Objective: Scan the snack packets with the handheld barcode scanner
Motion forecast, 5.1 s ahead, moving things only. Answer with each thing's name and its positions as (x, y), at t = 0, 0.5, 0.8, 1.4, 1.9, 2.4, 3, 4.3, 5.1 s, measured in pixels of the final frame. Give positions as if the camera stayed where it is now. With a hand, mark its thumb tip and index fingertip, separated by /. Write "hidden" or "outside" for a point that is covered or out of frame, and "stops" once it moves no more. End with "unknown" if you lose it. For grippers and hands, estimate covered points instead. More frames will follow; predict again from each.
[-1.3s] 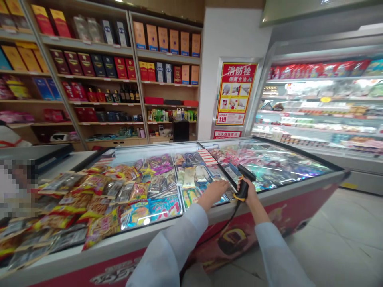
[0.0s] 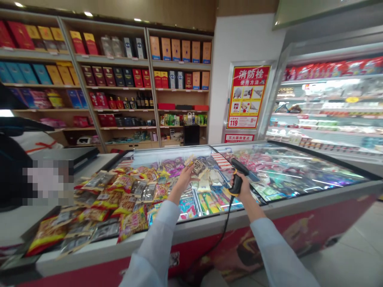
black and yellow barcode scanner: (238, 179) (212, 180) (208, 187) (207, 190) (208, 190) (205, 189) (166, 198) (163, 208) (165, 205)
clear silver snack packet: (191, 163) (178, 177) (176, 176) (174, 175) (169, 169) (163, 162) (98, 172) hidden hidden
left hand: (195, 166)/(196, 166) (176, 165)/(180, 171) (171, 165)/(179, 167) (170, 167)/(177, 163) unknown
right hand: (236, 173)/(235, 174) (210, 174)/(208, 176) (204, 180)/(204, 183) (202, 185)/(202, 187) (202, 185)/(202, 187) (200, 182)/(200, 185) (161, 191)/(163, 199) (159, 199)/(159, 209) (161, 198)/(162, 205)

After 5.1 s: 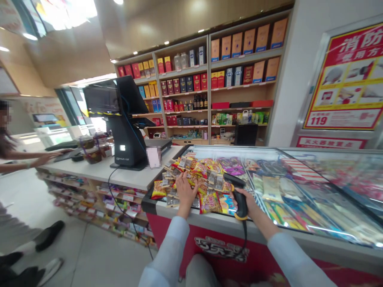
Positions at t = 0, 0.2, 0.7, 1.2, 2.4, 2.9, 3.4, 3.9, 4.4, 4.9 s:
black and yellow barcode scanner: (239, 197) (239, 197) (240, 196) (233, 150) (248, 196) (248, 196) (246, 198) (247, 200) (247, 200) (304, 194)
yellow and red snack packet: hidden hidden hidden hidden (201, 167) (197, 165) (207, 168) (208, 169) (209, 169) (241, 165)
left hand: (195, 181)/(186, 172) (195, 181)/(187, 172) (195, 182)/(188, 172) (195, 182)/(187, 173) (210, 175)/(206, 166) (205, 168)/(202, 159) (206, 173)/(202, 166) (214, 175)/(205, 165) (215, 175)/(207, 165) (246, 176)/(236, 162)
right hand: (235, 189)/(235, 196) (235, 189)/(234, 197) (235, 188)/(235, 197) (232, 143)/(229, 146) (244, 187)/(243, 195) (245, 188)/(243, 192) (243, 190)/(241, 195) (243, 192)/(240, 197) (243, 192)/(241, 197) (303, 186)/(295, 186)

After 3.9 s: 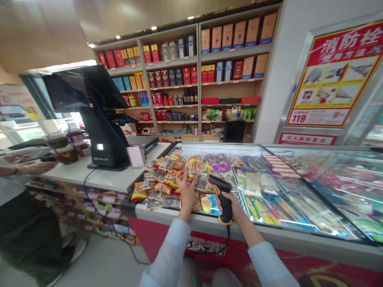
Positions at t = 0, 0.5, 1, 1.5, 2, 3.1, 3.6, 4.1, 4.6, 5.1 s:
black and yellow barcode scanner: (224, 200) (225, 200) (276, 193) (348, 212) (340, 210) (344, 202) (346, 198) (270, 181) (222, 182) (219, 185)
yellow and red snack packet: (190, 170) (190, 170) (219, 166) (287, 189) (300, 201) (290, 195) stops
clear silver snack packet: hidden hidden hidden hidden hidden hidden hidden (195, 174) (192, 171) (183, 163)
left hand: (195, 176)/(186, 166) (196, 176)/(188, 166) (224, 178)/(215, 163) (289, 197)/(284, 183) (304, 202)/(301, 191) (165, 248)/(166, 246) (179, 253)/(184, 240) (197, 176)/(190, 167) (195, 175)/(190, 164) (188, 170)/(182, 160)
right hand: (221, 192)/(219, 197) (222, 192)/(219, 197) (275, 186)/(269, 185) (344, 200)/(339, 203) (335, 199)/(334, 204) unknown

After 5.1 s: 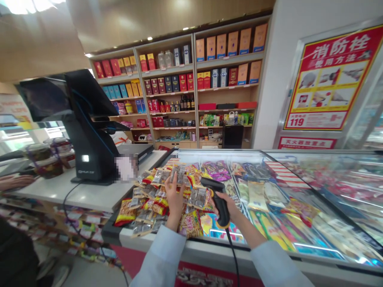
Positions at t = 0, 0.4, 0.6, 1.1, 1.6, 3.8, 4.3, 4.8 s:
clear silver snack packet: (178, 175) (177, 175) (177, 175) (178, 175) (178, 175) (302, 238) (300, 238) (304, 241)
left hand: (183, 183)/(176, 173) (183, 184)/(177, 174) (182, 184)/(177, 174) (183, 184)/(177, 174) (183, 184)/(177, 175) (305, 245)/(301, 227) (306, 246)/(301, 227) (296, 238)/(299, 226)

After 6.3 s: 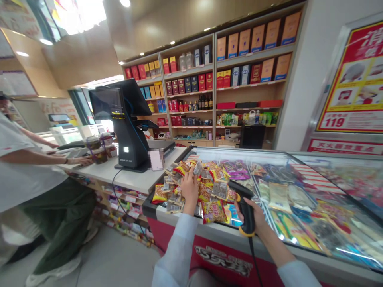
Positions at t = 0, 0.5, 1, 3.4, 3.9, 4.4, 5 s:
black and yellow barcode scanner: (245, 208) (247, 209) (247, 210) hidden (376, 237) (381, 241) (321, 209)
clear silver snack packet: (197, 169) (207, 177) (207, 177) (317, 227) stops
left hand: (195, 176)/(194, 169) (207, 186)/(205, 181) (207, 186)/(204, 181) (316, 239)/(310, 222) (311, 239)/(307, 221) (313, 239)/(306, 221) (229, 186)/(229, 175)

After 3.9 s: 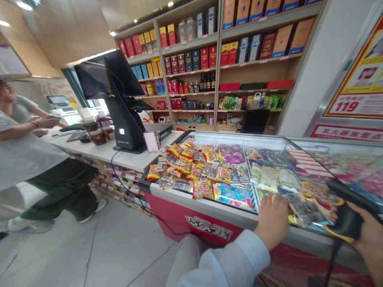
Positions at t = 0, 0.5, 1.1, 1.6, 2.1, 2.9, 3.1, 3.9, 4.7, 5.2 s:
black and yellow barcode scanner: (347, 213) (350, 216) (299, 187) (221, 174) (216, 177) (215, 180) (214, 181) (213, 182) (215, 181) (220, 177)
yellow and red snack packet: hidden hidden hidden (182, 164) (185, 165) (190, 157) (189, 156) (189, 157) (145, 149) (143, 155)
left hand: (287, 213)/(286, 198) (288, 213)/(286, 199) (216, 166)/(218, 156) (184, 164)/(178, 157) (187, 167)/(177, 161) (193, 160)/(189, 153) (191, 160)/(186, 153) (191, 159)/(187, 152) (148, 151)/(139, 148) (142, 152)/(137, 151)
right hand: (340, 206)/(338, 203) (345, 206)/(342, 203) (299, 180)/(293, 177) (219, 166)/(217, 169) (214, 169)/(211, 171) (214, 170)/(209, 172) (212, 172)/(207, 174) (211, 174)/(206, 176) (213, 172)/(208, 174) (221, 169)/(217, 169)

